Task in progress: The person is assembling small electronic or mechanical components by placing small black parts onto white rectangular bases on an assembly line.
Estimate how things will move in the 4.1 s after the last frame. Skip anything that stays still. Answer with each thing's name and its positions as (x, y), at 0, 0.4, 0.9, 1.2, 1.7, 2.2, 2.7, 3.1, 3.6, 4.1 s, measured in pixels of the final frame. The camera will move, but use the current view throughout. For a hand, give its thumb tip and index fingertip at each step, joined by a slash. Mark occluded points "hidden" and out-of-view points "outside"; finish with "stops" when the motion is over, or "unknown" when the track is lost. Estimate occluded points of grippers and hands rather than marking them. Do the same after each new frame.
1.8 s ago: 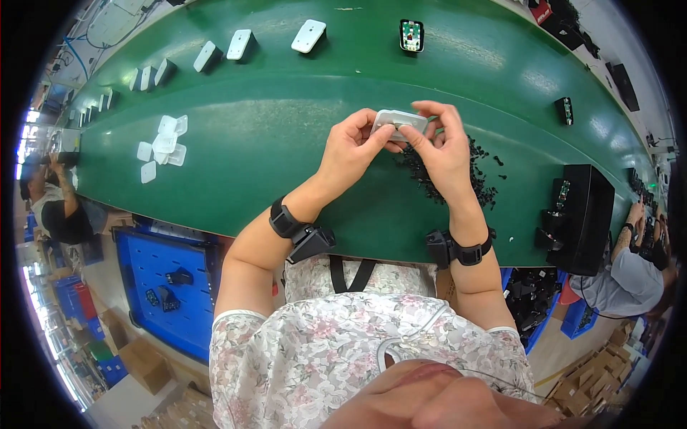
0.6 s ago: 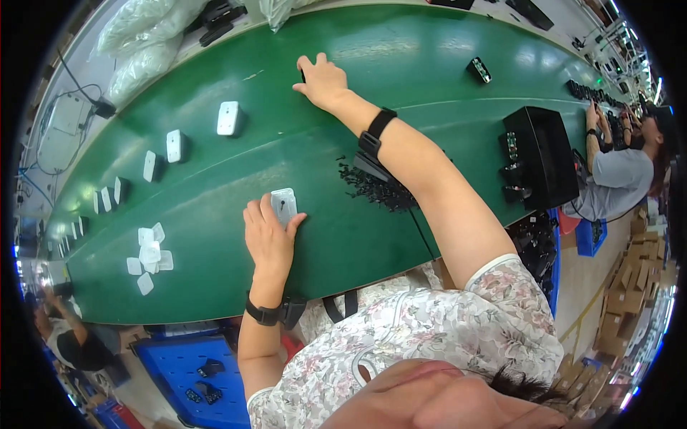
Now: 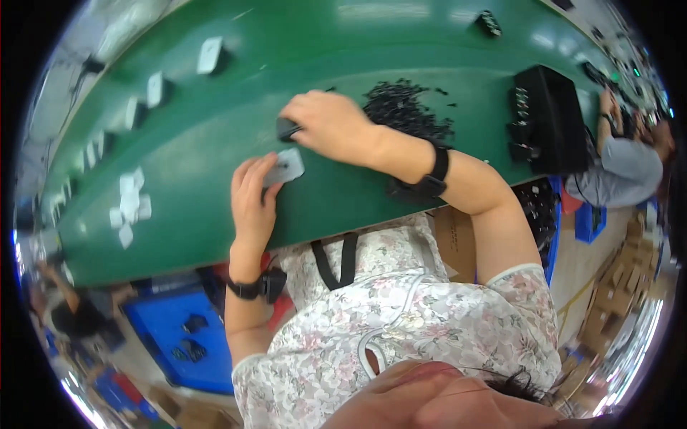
white rectangular base: (284, 167) (271, 176) hidden hidden hidden hidden (328, 108) (330, 103) (314, 102) (282, 176)
black housing with circuit board: (289, 128) (271, 174) (261, 180) (260, 177) (269, 180) (276, 164) (315, 93) (319, 88) (314, 88) (286, 159)
left hand: (273, 184)/(273, 156) (261, 184)/(258, 153) (265, 192)/(272, 161) (267, 195)/(270, 163) (277, 196)/(271, 167) (277, 171)/(264, 150) (319, 103)/(314, 106) (319, 98)/(315, 105) (304, 95)/(303, 75) (291, 176)/(268, 138)
right hand: (293, 138)/(285, 119) (300, 165)/(284, 147) (299, 170)/(278, 159) (300, 171)/(280, 161) (300, 177)/(278, 163) (289, 153)/(270, 139) (337, 84)/(324, 86) (337, 93)/(329, 77) (334, 98)/(328, 69) (311, 160)/(296, 141)

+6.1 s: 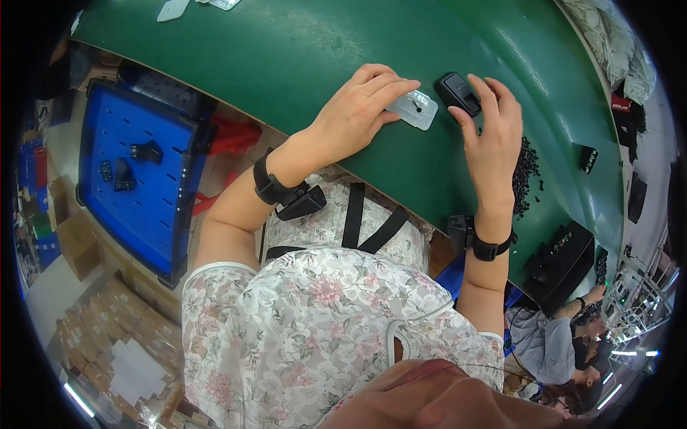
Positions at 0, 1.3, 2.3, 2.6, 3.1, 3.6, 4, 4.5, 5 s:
white rectangular base: hidden (407, 109) (405, 108) (402, 108) (391, 111) (419, 102) (440, 96) (509, 147) (518, 36)
black housing with circuit board: (458, 94) (451, 85) (451, 85) (451, 85) (431, 101) (408, 107) (437, 75) (485, 111) (490, 35)
right hand: (459, 103)/(469, 85) (436, 110)/(438, 102) (426, 110)/(429, 106) (427, 111)/(431, 103) (436, 117)/(447, 88) (418, 120)/(418, 94) (450, 99)/(448, 72) (479, 134)/(489, 107) (510, 148)/(534, 134)

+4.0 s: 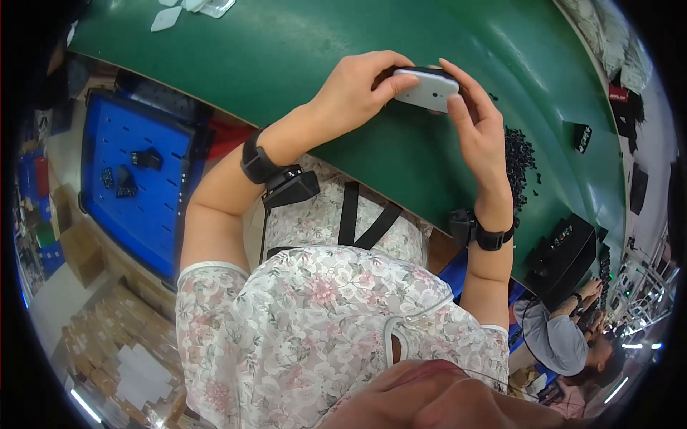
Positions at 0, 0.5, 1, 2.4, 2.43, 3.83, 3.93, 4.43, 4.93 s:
white rectangular base: (425, 91) (504, 143) (512, 28) outside stops
black housing with circuit board: (426, 71) (478, 106) (483, 29) outside stops
pile of white bases: (195, 5) (195, 5) (195, 5) outside outside (293, 15) stops
small black pin: hidden hidden hidden hidden hidden (527, 126) (528, 130) (517, 128) (503, 126)
left hand: (411, 85)/(410, 69) (456, 112)/(449, 94) (477, 8)/(467, 9) outside outside (524, 138)/(530, 120) (518, 142)/(534, 123) (485, 122)/(511, 130) (492, 124)/(503, 116)
right hand: (441, 94)/(438, 67) (472, 128)/(481, 100) (506, 141)/(530, 126) (532, 131)/(534, 124) (531, 132)/(533, 125) (526, 130)/(524, 128) (526, 134)/(524, 132) (502, 135)/(500, 136) (508, 135)/(507, 132)

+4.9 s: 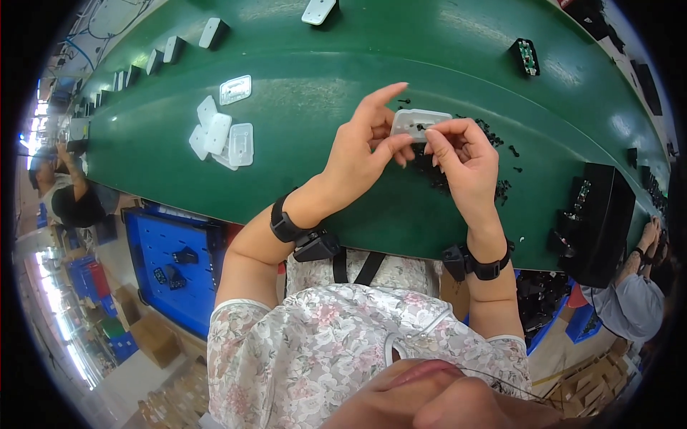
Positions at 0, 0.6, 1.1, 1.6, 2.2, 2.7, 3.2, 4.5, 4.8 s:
black housing with circuit board: (525, 57) (525, 57) (525, 57) (525, 57) (404, 53) (314, 154) (301, 168) (393, 136) (443, 126)
white rectangular base: (421, 124) (423, 124) (425, 136) (353, 134) (311, 140) (312, 163) hidden (391, 152) (433, 143)
small black pin: (421, 128) (415, 131) (381, 128) (349, 126) (319, 132) hidden hidden hidden hidden
left hand: (406, 134)/(413, 118) (410, 134)/(410, 130) (413, 139)/(410, 136) (333, 110)/(340, 115) (324, 157)/(308, 123) (312, 167)/(304, 133) (297, 175)/(311, 145) (378, 147)/(378, 127) (409, 136)/(407, 116)
right hand: (429, 134)/(431, 130) (421, 135)/(428, 137) (425, 140)/(438, 130) (445, 98)/(456, 79) (427, 62)/(427, 24) (358, 157)/(342, 125) (349, 169)/(322, 142) (402, 152)/(404, 117) (436, 146)/(441, 113)

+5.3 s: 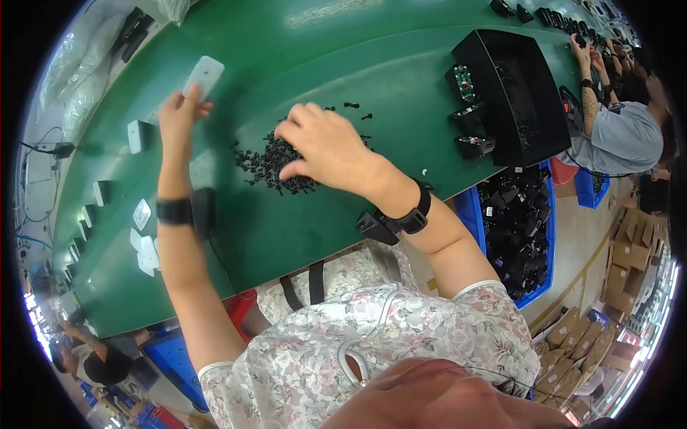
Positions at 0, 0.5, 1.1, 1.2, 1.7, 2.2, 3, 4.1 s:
black housing with circuit board: (217, 103) (208, 78) hidden hidden hidden (182, 97) stops
white rectangular base: (203, 79) (195, 76) (170, 95) stops
white rectangular base: (166, 251) (166, 251) (166, 251) (166, 251) (165, 239) (218, 170) (155, 192) (162, 187)
left hand: (198, 84)/(199, 88) (192, 81)/(191, 93) (129, 239)/(130, 236) (141, 250)/(137, 248) (177, 240)/(158, 233) (228, 179)/(229, 151) (153, 179)/(157, 176) (158, 178)/(159, 180)
right hand: (288, 170)/(285, 133) (289, 155)/(290, 150) (303, 125)/(294, 119) (305, 115)/(297, 109) (296, 123)/(289, 115) (249, 146)/(239, 121) (507, 135)/(518, 127) (498, 108)/(498, 75)

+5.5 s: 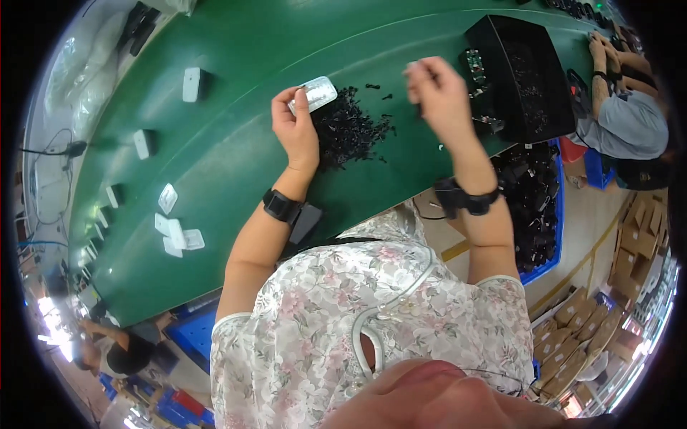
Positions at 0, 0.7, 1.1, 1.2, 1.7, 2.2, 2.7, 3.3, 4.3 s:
white rectangular base: (313, 95) (321, 87) (305, 81) (302, 77) (297, 100) (325, 121) (296, 169) (280, 142) (275, 143)
handful of small black pins: (421, 91) (360, 112) hidden hidden hidden hidden hidden hidden hidden
left hand: (299, 91)/(298, 89) (305, 81)/(307, 81) (288, 79)/(290, 78) (289, 74)/(291, 73) (282, 95)/(285, 91) (309, 107)/(311, 104) (285, 150)/(291, 150) (272, 150)/(275, 136) (267, 149)/(272, 148)
right hand: (413, 65)/(409, 70) (375, 83)/(385, 66) (360, 87)/(360, 71) (375, 87)/(376, 72) (390, 102)/(391, 85) (343, 109)/(339, 90) (295, 154)/(296, 147) (287, 145)/(288, 142) (291, 137)/(288, 118)

